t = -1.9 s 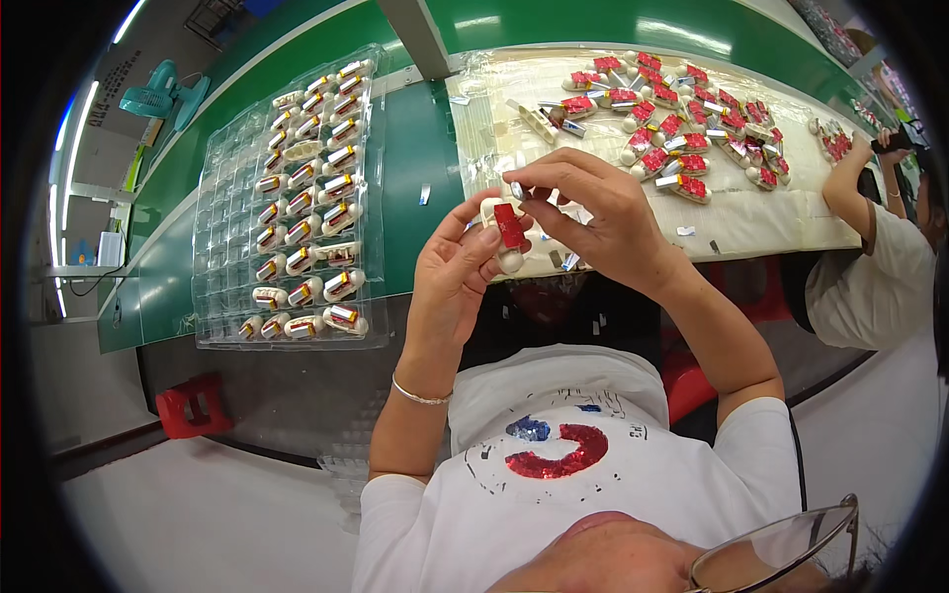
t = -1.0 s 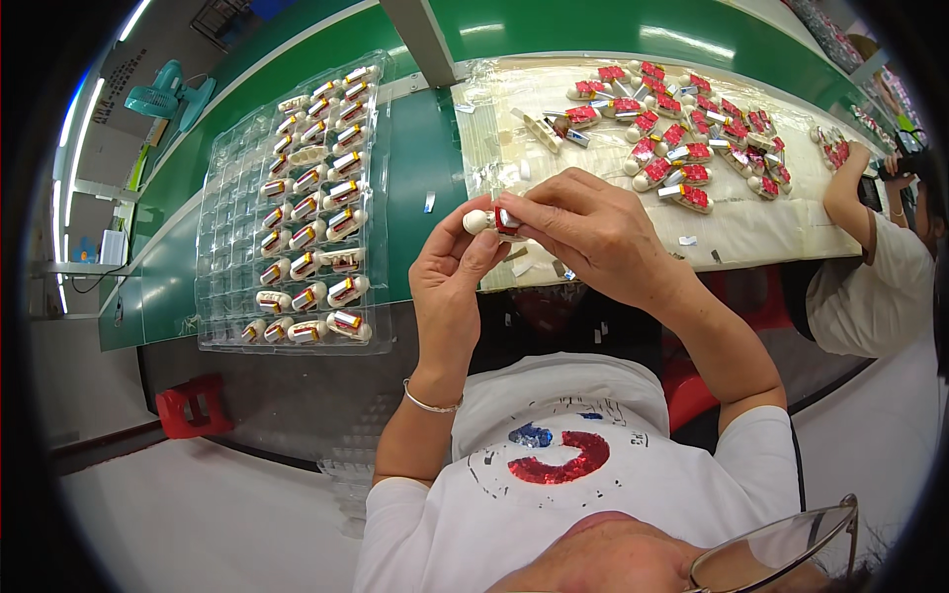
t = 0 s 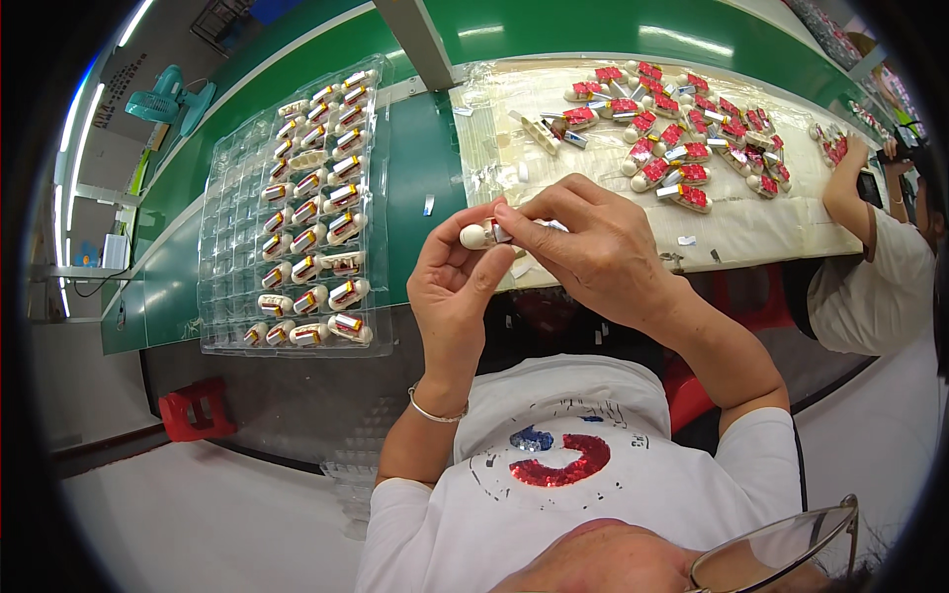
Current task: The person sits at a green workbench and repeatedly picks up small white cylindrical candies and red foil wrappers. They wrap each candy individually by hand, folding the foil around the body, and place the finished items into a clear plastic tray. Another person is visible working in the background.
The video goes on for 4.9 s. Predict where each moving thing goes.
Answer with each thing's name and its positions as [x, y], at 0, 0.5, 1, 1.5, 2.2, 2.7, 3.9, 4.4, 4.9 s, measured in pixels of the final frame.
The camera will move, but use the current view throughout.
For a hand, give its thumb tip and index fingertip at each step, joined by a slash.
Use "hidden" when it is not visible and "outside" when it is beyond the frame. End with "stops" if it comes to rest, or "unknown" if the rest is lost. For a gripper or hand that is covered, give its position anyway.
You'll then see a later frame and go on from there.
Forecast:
small white piece with red and silver foil label: [489, 234] [496, 235] [488, 228] [491, 230] [362, 258] [241, 317] [245, 310] stops
small white piece with red and silver foil label: [538, 133] [538, 133] [538, 133] [538, 133] [538, 133] [538, 133] [524, 222] [515, 245] [515, 247]
left hand: [496, 244]/[484, 207] [488, 255]/[472, 224] [470, 231]/[470, 211] [454, 230]/[466, 211] [365, 268]/[351, 246] [242, 324]/[234, 311] [506, 208]/[526, 191] [503, 225]/[515, 226] [500, 224]/[509, 226]
right hand: [532, 241]/[508, 215] [521, 249]/[506, 201] [516, 204]/[497, 205] [524, 216]/[503, 214] [578, 149]/[567, 124] [581, 149]/[579, 136] [548, 203]/[533, 185] [527, 221]/[523, 208] [528, 234]/[530, 225]

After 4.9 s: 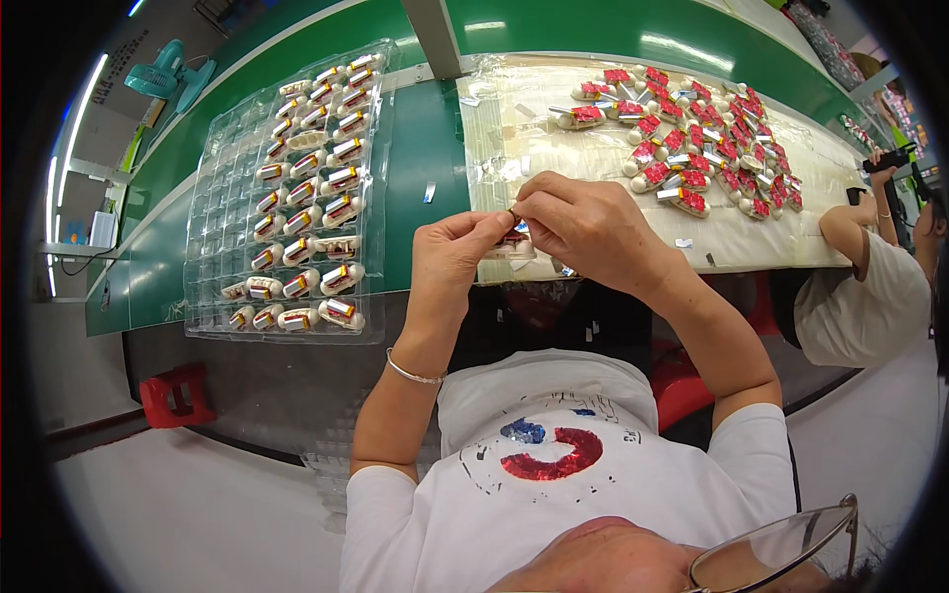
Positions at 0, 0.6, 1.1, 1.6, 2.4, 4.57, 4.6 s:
small white piece with red and silver foil label: [513, 240] [511, 241] [497, 236] [517, 242] [512, 217] [503, 227] [502, 228]
left hand: [503, 215]/[511, 218] [506, 216]/[512, 220] [483, 210]/[500, 211] [503, 211]/[520, 211] [514, 234]/[505, 203] [498, 244]/[491, 218] [500, 246]/[494, 220]
right hand: [531, 227]/[534, 218] [533, 213]/[537, 210] [567, 206]/[553, 186] [539, 211]/[532, 191] [542, 221]/[526, 195] [517, 229]/[502, 200] [516, 231]/[502, 200]

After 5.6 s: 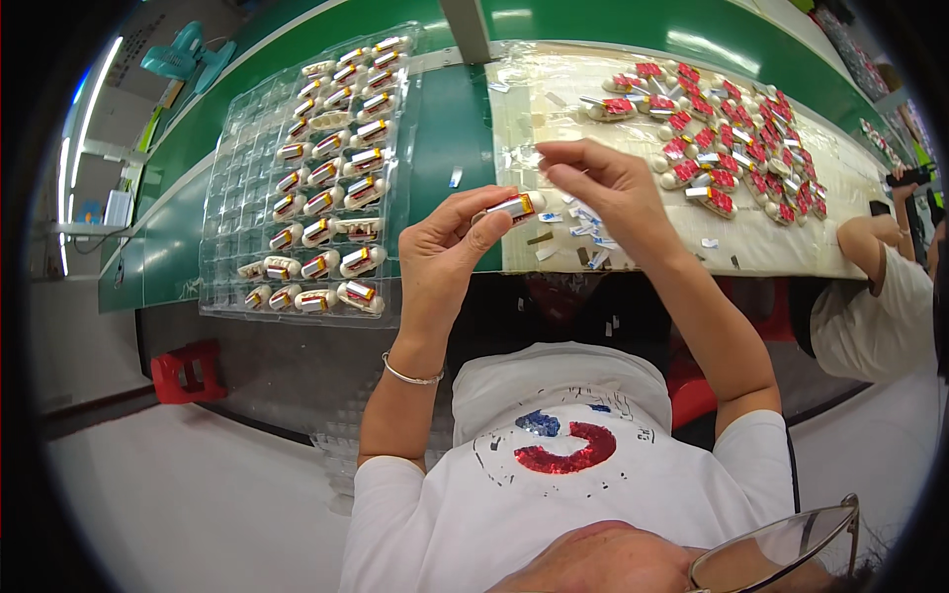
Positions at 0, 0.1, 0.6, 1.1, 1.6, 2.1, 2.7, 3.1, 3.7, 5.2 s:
small white piece with red and silver foil label: [512, 208] [477, 211] [242, 248] [255, 238] stops
small white piece with red and silver foil label: [614, 108] [610, 114] [591, 143] [592, 151] [557, 195] [536, 240] [542, 243] [545, 239] [545, 241] [556, 241]
left hand: [506, 219]/[509, 193] [484, 219]/[484, 193] [247, 244]/[245, 236] [248, 244]/[253, 233] [549, 185]/[547, 162] [534, 204]/[553, 209] [534, 210]/[547, 226] [536, 206]/[549, 221] [537, 206]/[549, 224] [528, 209]/[548, 199]
right hand: [558, 169]/[548, 152] [589, 136]/[585, 104] [601, 153]/[593, 126] [592, 167]/[589, 142] [551, 219]/[550, 168] [567, 210]/[568, 201] [562, 219]/[569, 214] [563, 220]/[573, 212] [568, 210]/[573, 206] [571, 210]/[558, 187]

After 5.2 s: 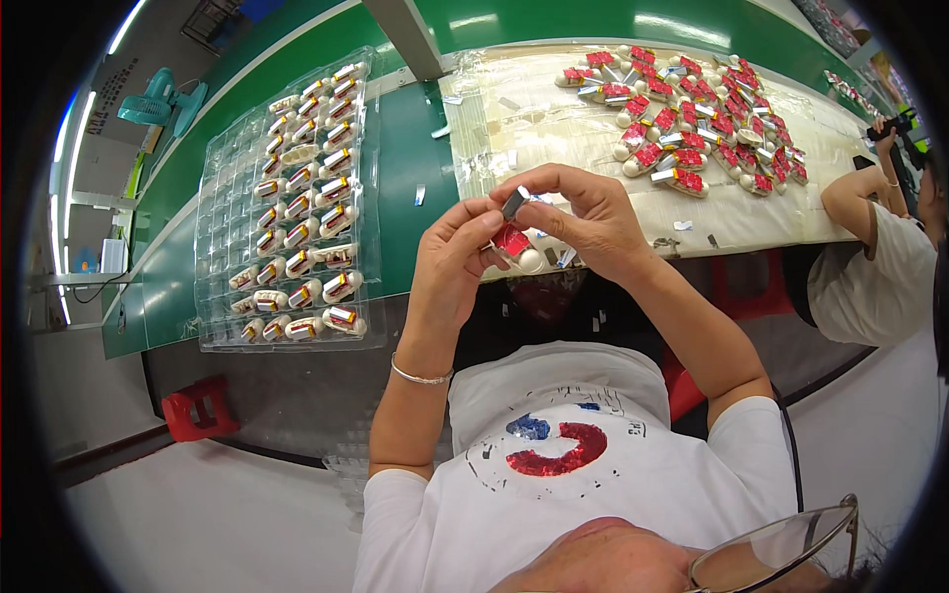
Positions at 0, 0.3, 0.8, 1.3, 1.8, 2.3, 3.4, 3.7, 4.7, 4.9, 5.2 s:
small white piece with red and silver foil label: [515, 246] [509, 225] [500, 233] [498, 213] [482, 219] [486, 222] [479, 222] [484, 222] [492, 222] [484, 223] [458, 227]
left hand: [484, 219]/[506, 205] [522, 240]/[501, 188] [481, 224]/[498, 194] [488, 230]/[485, 195] [474, 231]/[466, 197] [485, 235]/[472, 198] [447, 222]/[448, 194] [457, 226]/[456, 200] [495, 240]/[488, 202] [486, 244]/[479, 210] [468, 247]/[449, 209]
right hand: [521, 214]/[508, 193] [532, 193]/[522, 175] [534, 205]/[524, 178] [530, 211]/[521, 182] [519, 231]/[504, 200] [521, 240]/[506, 206] [513, 245]/[496, 200] [511, 244]/[498, 200] [519, 217]/[510, 186] [508, 223]/[498, 196] [489, 231]/[479, 203]

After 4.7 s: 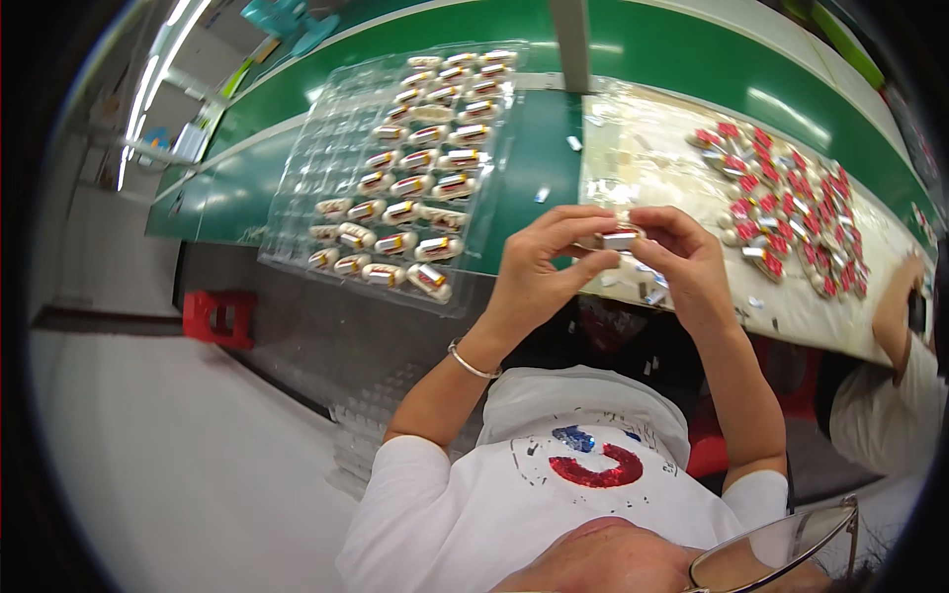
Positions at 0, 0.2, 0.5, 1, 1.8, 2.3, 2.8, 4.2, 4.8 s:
small white piece with red and silver foil label: [611, 240] [605, 239] [585, 233] [583, 231] [457, 161] [338, 184] hidden hidden [347, 182]
pile of white pieces with red labels: [786, 208] [786, 208] [786, 208] [786, 208] [786, 208] [786, 208] [786, 208] [729, 164] [680, 159]
left hand: [610, 256]/[616, 222] [602, 257]/[606, 225] [587, 254]/[582, 214] [580, 234]/[581, 211] [450, 171]/[452, 156] [334, 186]/[339, 178] [378, 171]/[382, 152] [662, 220]/[679, 170] [681, 245]/[697, 185]
right hand: [635, 244]/[633, 215] [625, 246]/[622, 219] [611, 246]/[608, 219] [608, 234]/[603, 219] [730, 216]/[735, 193] [740, 231]/[745, 211] [760, 253]/[770, 228] [836, 179]/[842, 157] [722, 180]/[730, 153]

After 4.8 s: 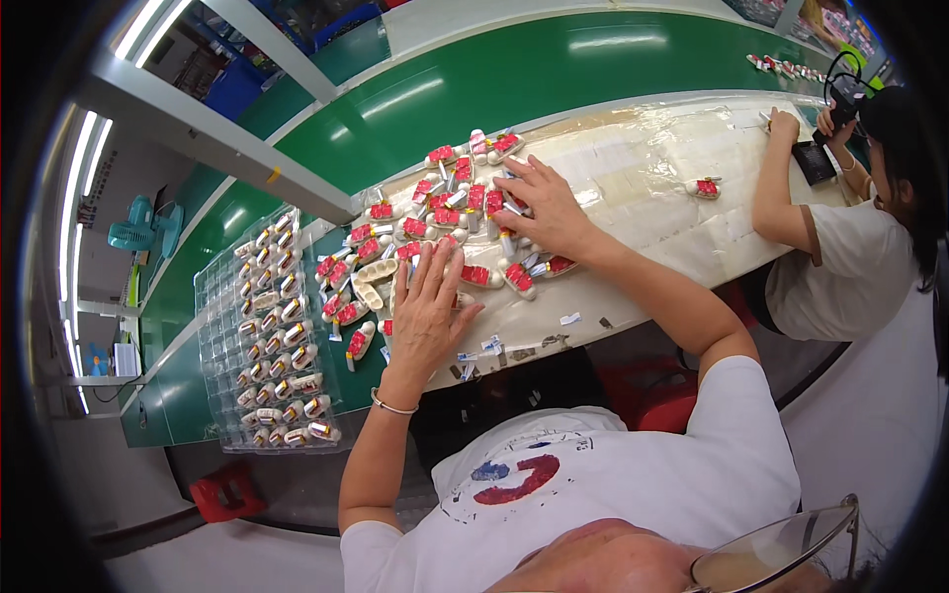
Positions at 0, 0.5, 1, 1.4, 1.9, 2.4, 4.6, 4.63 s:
small white piece with red and silver foil label: [706, 188] [706, 188] [706, 188] [639, 244] [601, 266] [416, 373] [407, 385] [404, 386]
pile of white pieces with red labels: [437, 237] [423, 259] [423, 271] [425, 248] [432, 245] stops
left hand: [479, 308]/[460, 253] [474, 358]/[443, 307] [545, 378]/[545, 326] [520, 316]/[517, 273] [498, 382]/[503, 362] [444, 339]/[448, 326] [417, 354]/[428, 342] [413, 354]/[427, 343]
right hand: [496, 218]/[497, 182] [450, 179]/[443, 157] [641, 160]/[645, 136] [635, 244]/[633, 207] [608, 276]/[614, 246] [470, 362]/[457, 336] [471, 334]/[465, 335] [482, 334]/[475, 336]

